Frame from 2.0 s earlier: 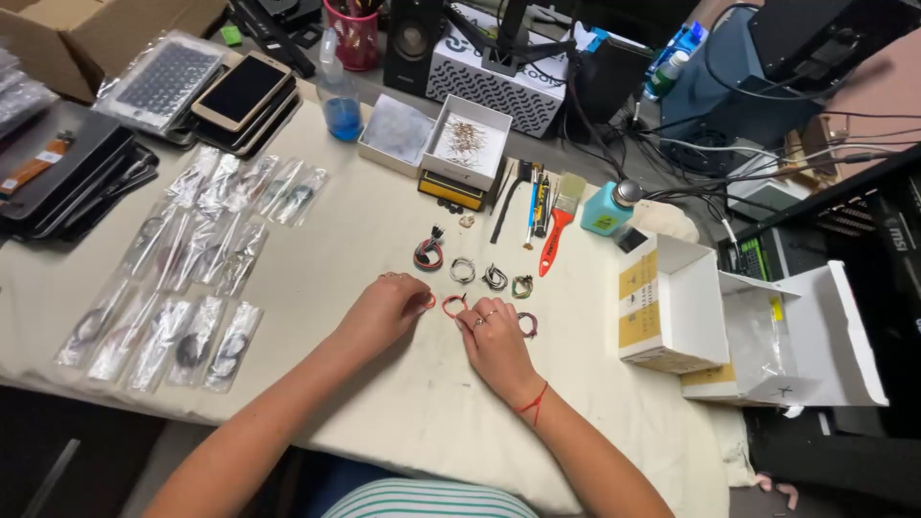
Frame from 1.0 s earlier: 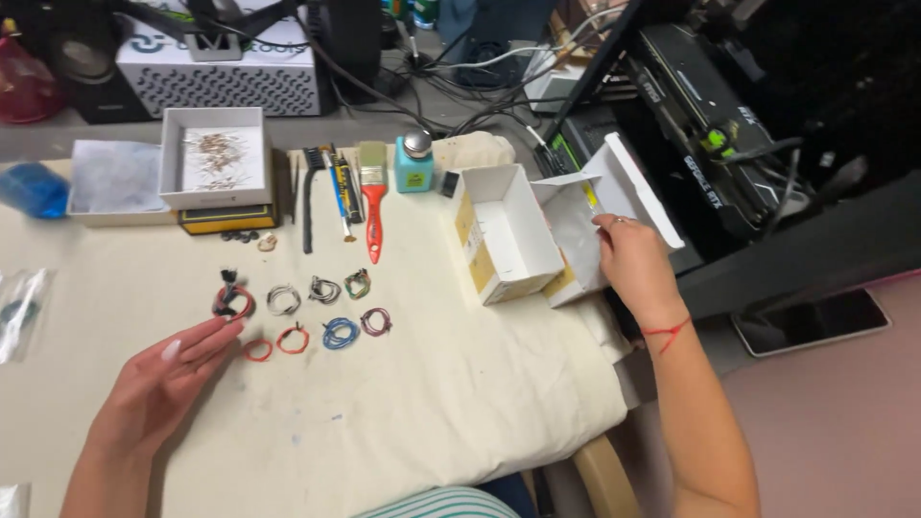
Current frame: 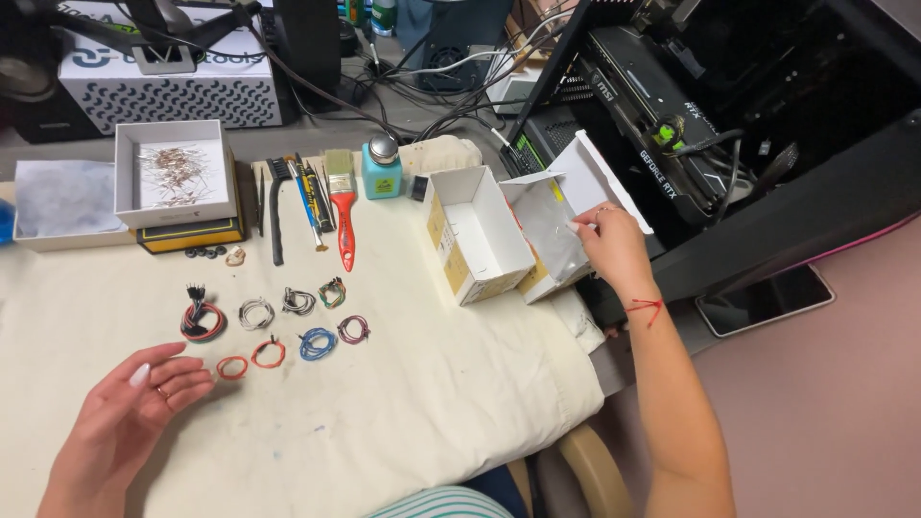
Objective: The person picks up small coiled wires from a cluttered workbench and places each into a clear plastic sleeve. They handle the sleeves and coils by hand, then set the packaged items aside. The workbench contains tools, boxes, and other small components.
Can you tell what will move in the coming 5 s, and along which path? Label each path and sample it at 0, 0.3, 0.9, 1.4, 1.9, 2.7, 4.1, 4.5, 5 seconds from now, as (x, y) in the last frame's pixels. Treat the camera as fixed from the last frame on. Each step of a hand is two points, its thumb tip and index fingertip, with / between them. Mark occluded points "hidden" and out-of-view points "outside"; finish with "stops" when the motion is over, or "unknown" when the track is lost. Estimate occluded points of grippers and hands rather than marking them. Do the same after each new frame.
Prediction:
clear plastic sleeve: (554, 237) (557, 227) (429, 356) (372, 356) (351, 335) (198, 324) (221, 310) stops
left hand: (139, 379)/(184, 351) (140, 379)/(182, 350) (337, 361)/(365, 328) (296, 325)/(317, 325) (244, 314)/(249, 327) (41, 301)/(40, 297) (285, 339)/(277, 313) (280, 338)/(270, 320) (279, 349)/(289, 332)
right hand: (576, 223)/(573, 227) (586, 204)/(582, 209) (474, 340)/(472, 337) (417, 414)/(420, 400) (443, 342)/(440, 340) (309, 318)/(308, 316) (305, 319)/(323, 325) (305, 321)/(312, 332) (354, 339)/(356, 313)

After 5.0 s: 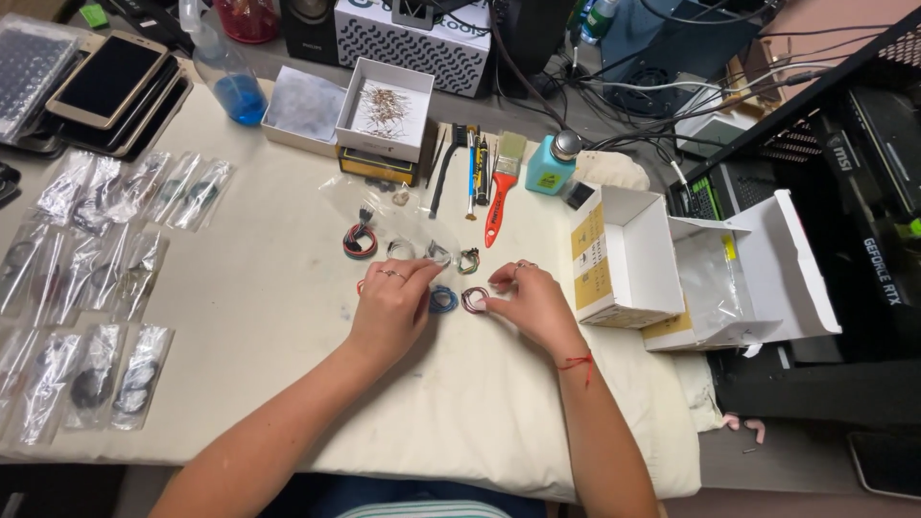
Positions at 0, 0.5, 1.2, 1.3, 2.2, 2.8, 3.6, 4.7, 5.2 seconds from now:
clear plastic sleeve: (391, 230) (390, 228) (409, 235) (406, 234) (394, 234) (402, 237) (397, 236) (395, 228) (416, 230)
maroon wire coil: (475, 299) (481, 292) (442, 285) (440, 283) hidden hidden (441, 281) (438, 262) (469, 259)
maroon wire coil: hidden (468, 288) hidden hidden hidden hidden hidden (505, 292) (508, 289)
left hand: (423, 284)/(438, 272) (428, 289)/(439, 270) (435, 299)/(449, 273) (428, 296)/(445, 269) (436, 300)/(457, 274) (432, 295)/(453, 272) (425, 293)/(446, 258) (415, 284)/(433, 246) (444, 262)/(474, 238)
right hand: (483, 304)/(492, 281) (478, 292)/(483, 279) (454, 285)/(447, 287) (458, 286)/(451, 287) (455, 285)/(448, 282) (451, 289)/(445, 286) (448, 295)/(449, 277) (500, 306)/(495, 282) (472, 267)/(467, 250)

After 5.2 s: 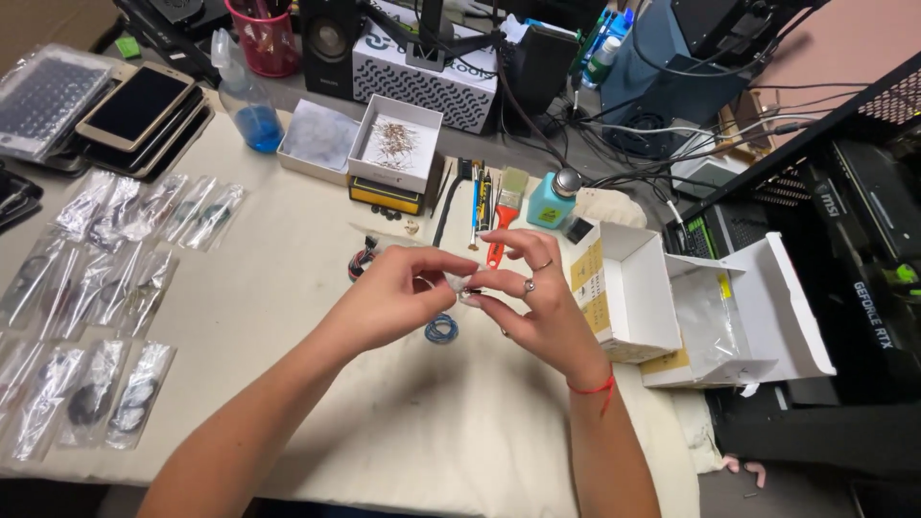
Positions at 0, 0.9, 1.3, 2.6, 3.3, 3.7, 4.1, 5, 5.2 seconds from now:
clear plastic sleeve: (417, 262) (491, 290) (505, 329) (532, 381) (526, 369) (519, 349) (507, 313) (493, 300) (491, 308)
maroon wire coil: (466, 292) (515, 293) (517, 313) (546, 357) (549, 343) (533, 335) (539, 313) (513, 302) (516, 311)
left hand: (442, 294)/(472, 271) (477, 306)/(525, 279) (499, 319)/(498, 320) (488, 364)/(474, 380) (523, 346)/(531, 349) (517, 344)/(526, 339) (506, 331)/(515, 328) (495, 314)/(503, 316) (492, 309)/(497, 311)
right hand: (469, 300)/(464, 283) (529, 288)/(546, 290) (560, 315)/(571, 319) (598, 320)/(583, 327) (605, 320)/(596, 326) (565, 333)/(560, 313) (552, 309)/(550, 296) (540, 310)/(534, 307) (536, 317)/(538, 308)

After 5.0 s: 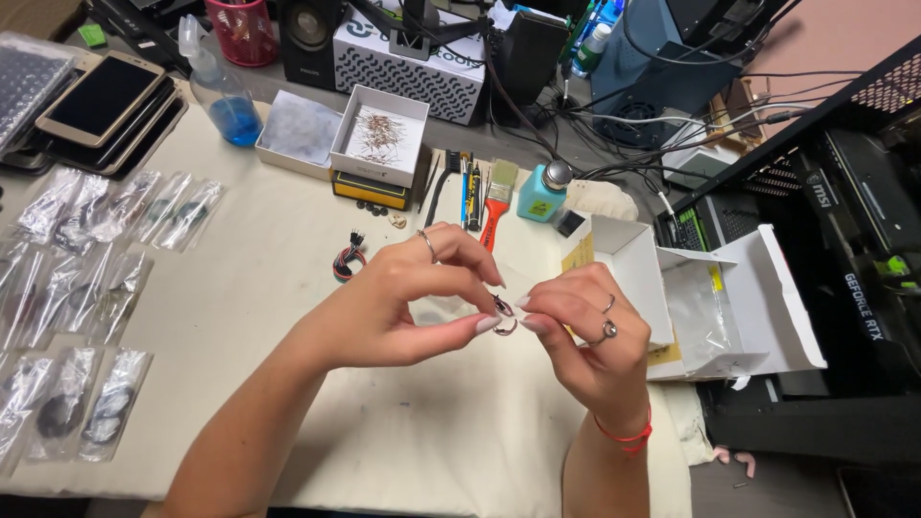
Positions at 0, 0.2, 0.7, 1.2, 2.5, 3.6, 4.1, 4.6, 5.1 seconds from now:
clear plastic sleeve: (482, 305) (480, 313) (507, 298) (543, 286) (514, 234) (484, 212) (488, 214) (504, 228) (502, 225)
maroon wire coil: (502, 307) (506, 316) (513, 314) hidden (488, 269) (486, 247) (497, 237) (509, 235) (506, 226)
left hand: (484, 320)/(492, 322) (481, 316)/(486, 317) (489, 319)/(498, 212) (500, 298)/(510, 283) (488, 257)/(483, 235) (478, 251)/(485, 226) (486, 251)/(489, 210) (489, 263)/(492, 240) (496, 251)/(497, 238)
right hand: (531, 315)/(524, 311) (526, 321)/(529, 312) (578, 271)/(575, 276) (653, 290)/(667, 289) (571, 220)/(566, 223) (523, 238)/(554, 202) (504, 251)/(563, 189) (536, 237)/(573, 217) (517, 246)/(567, 219)

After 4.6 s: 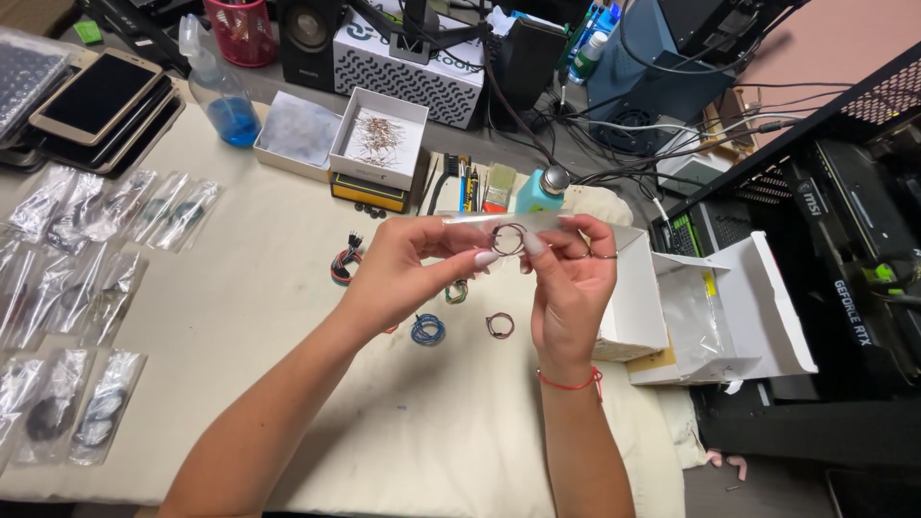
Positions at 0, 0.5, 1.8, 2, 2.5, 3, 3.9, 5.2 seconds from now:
clear plastic sleeve: (504, 232) (501, 228) (496, 233) (502, 234) (494, 248) (489, 242) (484, 311) (482, 290)
maroon wire coil: (508, 239) (506, 230) (501, 241) (503, 242) (489, 258) (489, 251) (493, 256) (500, 253)
left hand: (488, 266)/(492, 244) (495, 254)/(497, 242) (483, 253)/(485, 240) (469, 240)/(471, 226) (476, 252)/(486, 220) (453, 243)/(477, 233) (454, 245)/(455, 239) (458, 251)/(478, 241)
right hand: (535, 241)/(571, 222) (516, 249)/(566, 223) (501, 253)/(557, 205) (498, 255)/(549, 201) (500, 261)/(508, 243) (502, 264)/(524, 232) (530, 254)/(526, 258) (540, 275)/(531, 259)

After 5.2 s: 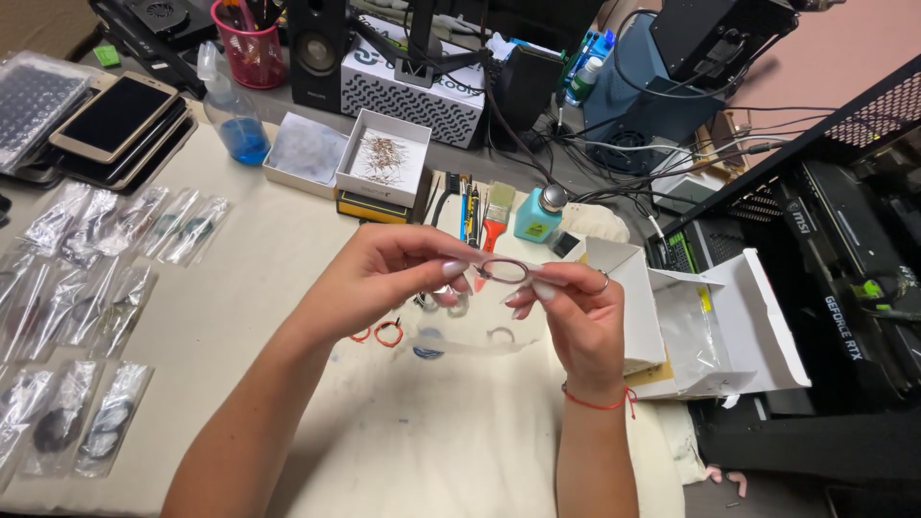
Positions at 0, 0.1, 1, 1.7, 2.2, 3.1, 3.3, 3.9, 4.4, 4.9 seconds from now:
clear plastic sleeve: (486, 305) (484, 302) (493, 275) (491, 294) (497, 308) (494, 293) stops
left hand: (464, 267)/(483, 258) (452, 269)/(474, 258) (469, 277)/(472, 247) (467, 272)/(470, 244) (459, 271)/(476, 264) (471, 276)/(472, 244) (467, 274)/(474, 255) (443, 247)/(477, 245) (473, 282)/(475, 229) (469, 261)/(476, 249)
right hand: (541, 291)/(533, 276) (555, 288)/(544, 279) (563, 300)/(541, 284) (520, 279)/(526, 274) (562, 278)/(553, 277) (519, 275)/(550, 241) (530, 273)/(540, 265) (551, 277)/(540, 275) (520, 283)/(536, 258) (526, 282)/(536, 269)

